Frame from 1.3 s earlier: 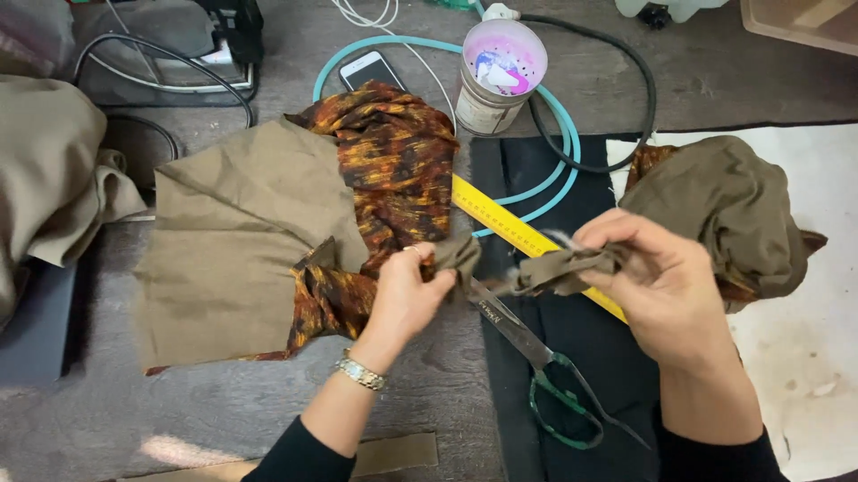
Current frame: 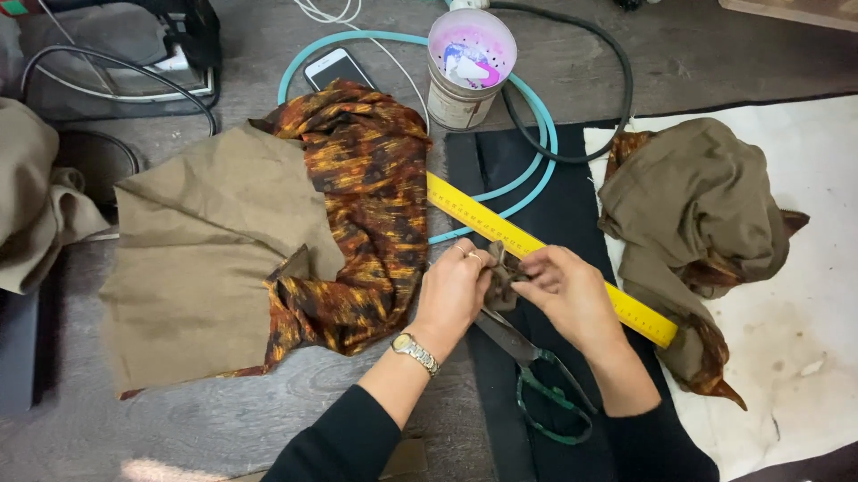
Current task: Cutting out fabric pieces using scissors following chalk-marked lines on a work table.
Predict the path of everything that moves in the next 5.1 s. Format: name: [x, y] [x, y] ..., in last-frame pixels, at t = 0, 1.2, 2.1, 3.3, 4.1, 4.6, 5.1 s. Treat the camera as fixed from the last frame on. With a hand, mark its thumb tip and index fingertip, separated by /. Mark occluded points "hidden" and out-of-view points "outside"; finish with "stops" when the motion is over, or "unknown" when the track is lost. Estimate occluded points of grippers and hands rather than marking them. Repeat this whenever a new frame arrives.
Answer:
small olive and orange-patterned fabric strip: [500, 278] [506, 279] [497, 277] [549, 208] [551, 213] [564, 206] [564, 212]
left hand: [492, 273]/[493, 266] [491, 278]/[496, 280] [485, 286]/[488, 274] [400, 277]/[406, 270] [273, 283]/[277, 274] [201, 328]/[204, 316] [233, 326]/[236, 314]
right hand: [520, 289]/[528, 265] [518, 302]/[522, 296] [509, 290]/[488, 251] [554, 214]/[556, 205] [554, 216]/[561, 214] [570, 212]/[582, 209] [561, 223]/[581, 207]

